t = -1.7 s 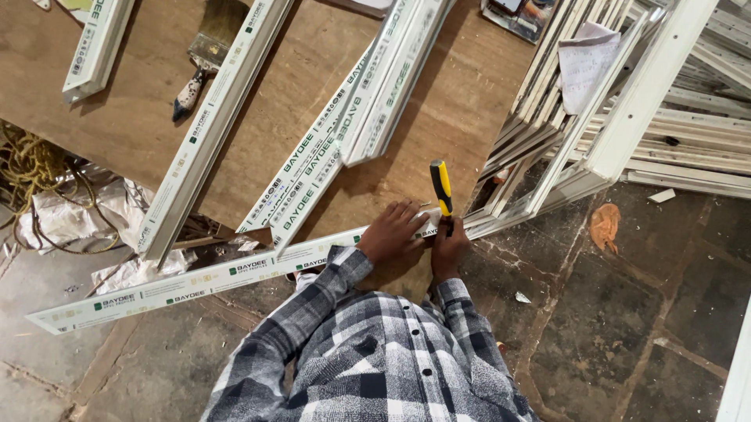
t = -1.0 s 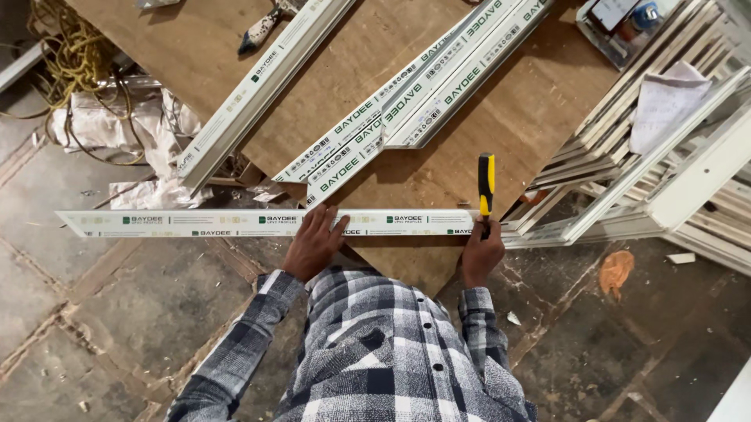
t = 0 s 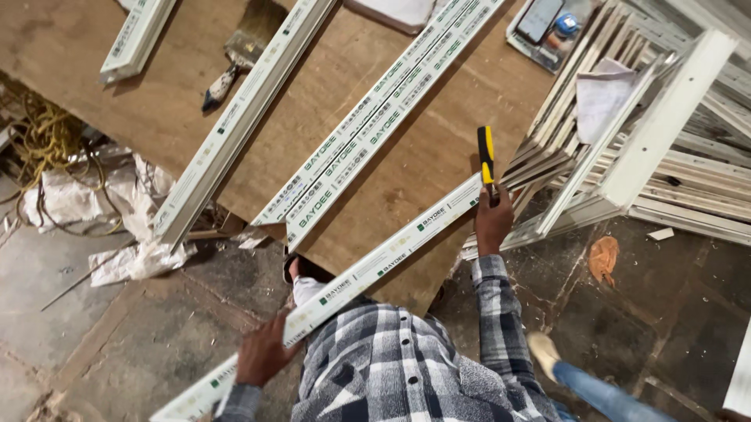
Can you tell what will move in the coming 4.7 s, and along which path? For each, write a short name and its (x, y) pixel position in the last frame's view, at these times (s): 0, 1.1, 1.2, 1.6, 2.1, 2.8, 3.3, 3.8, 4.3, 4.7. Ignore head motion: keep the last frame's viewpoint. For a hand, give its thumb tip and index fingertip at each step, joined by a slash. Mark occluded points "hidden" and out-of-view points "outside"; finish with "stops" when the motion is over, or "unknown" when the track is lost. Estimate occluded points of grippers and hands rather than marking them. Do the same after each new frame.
white mitred PVC profile: (332, 297) (366, 230) (366, 224) (376, 204) stops
flat file with yellow and black handle: (489, 179) (438, 199) (441, 200) (438, 201) (438, 202) (438, 201) (438, 199) (433, 203) (533, 88) (504, 116)
left hand: (304, 341)/(288, 308) (366, 254)/(350, 222) (372, 241)/(356, 209) (380, 229)/(366, 191) stops
right hand: (483, 185)/(496, 181) (426, 230)/(439, 213) (425, 226)/(440, 212) (427, 224)/(439, 211) (425, 225)/(438, 213) (425, 224)/(438, 211) (426, 223)/(438, 211) (421, 218)/(429, 220) (515, 107)/(511, 106) (483, 140)/(488, 137)

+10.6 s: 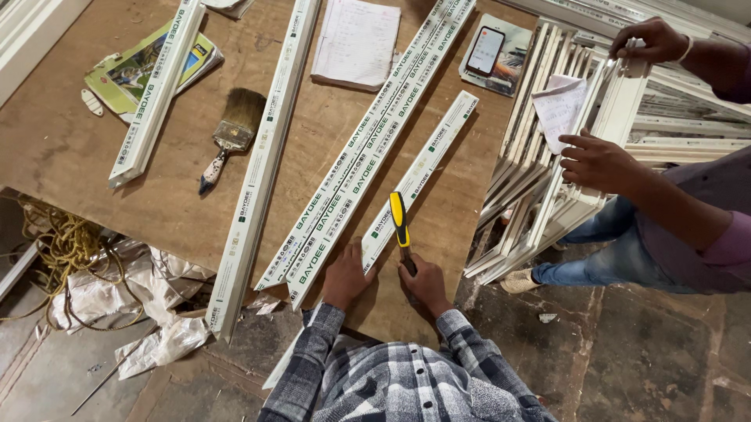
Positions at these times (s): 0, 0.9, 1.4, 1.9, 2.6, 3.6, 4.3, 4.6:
white mitred PVC profile: (373, 244) (372, 241) (374, 241) (374, 243) (365, 259) (387, 221) (343, 315) (334, 330)
flat file with yellow and black handle: (404, 244) (404, 242) (403, 244) (402, 251) (441, 256) (432, 253) (447, 280) (445, 346)
left hand: (376, 268)/(357, 234) (377, 266)/(358, 232) (377, 267)/(358, 234) (376, 267)/(358, 235) (355, 286)/(344, 268) (444, 191)/(435, 186) (356, 321)/(361, 286) (315, 350)/(335, 320)
right hand: (397, 263)/(405, 260) (397, 261)/(402, 257) (396, 261)/(402, 258) (394, 263)/(403, 265) (419, 263)/(416, 270) (403, 263)/(410, 266) (416, 290)/(421, 285) (429, 328)/(425, 314)

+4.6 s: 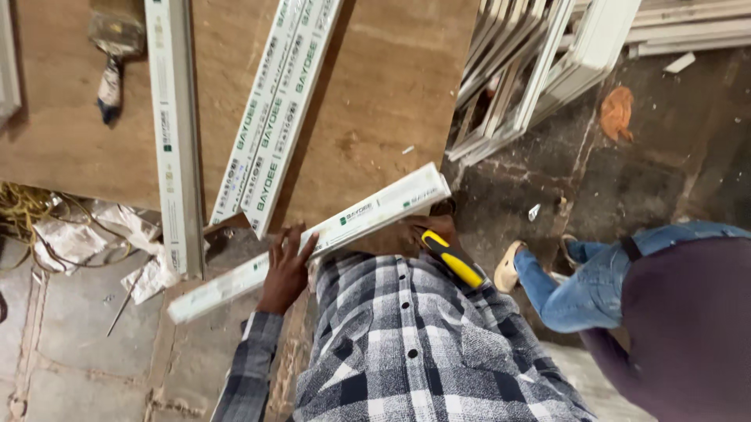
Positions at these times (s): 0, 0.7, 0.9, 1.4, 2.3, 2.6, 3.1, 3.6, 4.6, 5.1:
white mitred PVC profile: (315, 241) (357, 252) (355, 255) (358, 252) (320, 231) (313, 235) (315, 235) stops
flat file with yellow and black handle: (429, 239) (431, 262) (432, 267) (438, 277) (461, 269) (451, 253) (451, 249) (458, 254) (462, 259) (464, 260)
left hand: (301, 262)/(313, 232) (379, 266)/(367, 221) (419, 266)/(424, 213) (425, 267)/(425, 218) (389, 201)/(365, 155) (385, 200)/(359, 153) (387, 201)/(362, 154) (402, 206)/(378, 164) (393, 207)/(372, 165) (395, 207)/(374, 166)
right hand: (413, 224)/(407, 211) (426, 247)/(421, 235) (437, 249)/(428, 240) (432, 271)/(428, 251) (472, 299)/(471, 262) (462, 283)/(459, 248) (461, 281)/(460, 246) (465, 281)/(468, 247) (472, 288)/(473, 253) (474, 292)/(474, 257)

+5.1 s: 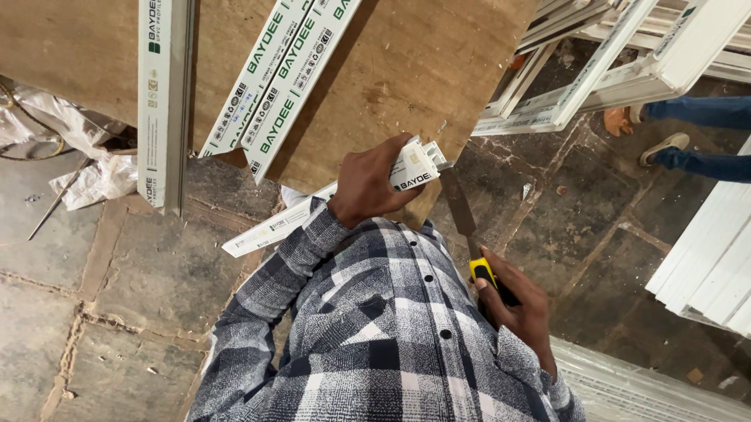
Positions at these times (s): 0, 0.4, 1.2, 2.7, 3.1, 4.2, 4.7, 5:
white mitred PVC profile: (333, 199) (333, 200) (333, 202) (336, 204) (339, 203) (339, 207) (346, 212) (350, 210)
flat file with yellow and black handle: (475, 252) (475, 253) (476, 258) (480, 251) (504, 258) (470, 290) (489, 312) (487, 313)
left hand: (421, 185)/(410, 135) (422, 185)/(410, 134) (419, 187)/(412, 142) (422, 202)/(428, 156) (415, 202)/(419, 154) (400, 223)/(396, 173) (415, 232)/(409, 191) (420, 231)/(414, 191)
right hand: (478, 285)/(487, 251) (479, 285)/(488, 252) (482, 287)/(487, 255) (486, 278)/(488, 246) (497, 291)/(507, 253) (501, 316)/(471, 281) (513, 341)/(495, 303) (506, 341)/(491, 302)

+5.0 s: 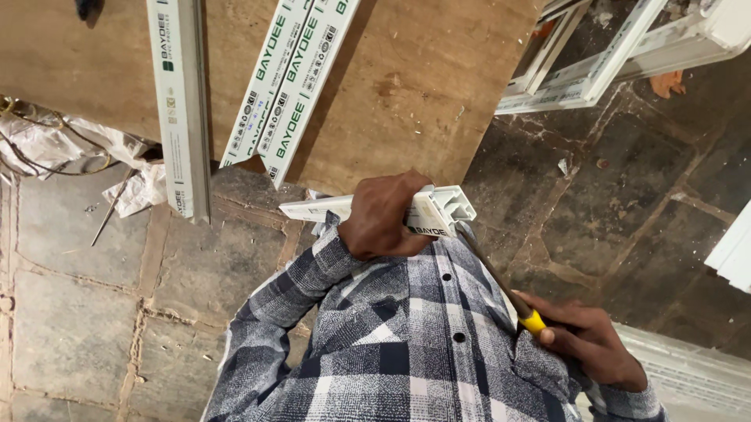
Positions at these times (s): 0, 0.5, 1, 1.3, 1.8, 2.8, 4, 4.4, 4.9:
white mitred PVC profile: (366, 211) (370, 208) (360, 209) (351, 212) (354, 214) (354, 214) (359, 212) (359, 216) (360, 218)
flat file with yellow and black handle: (519, 306) (511, 286) (525, 271) (538, 264) (548, 267) (559, 267) (580, 268) (590, 258) (575, 253)
left hand: (439, 228)/(430, 187) (446, 217)/(431, 177) (440, 216)/(426, 168) (428, 223)/(414, 171) (437, 223)/(425, 181) (441, 224)/(427, 179) (456, 242)/(457, 195) (459, 253)/(465, 205) (459, 251)/(463, 205)
right hand: (539, 335)/(522, 294) (533, 318)/(516, 280) (533, 302)/(527, 258) (548, 299)/(551, 256) (579, 319)/(557, 264) (595, 324)/(571, 268) (650, 322)/(593, 272) (651, 303)/(597, 260) (637, 304)/(577, 257)

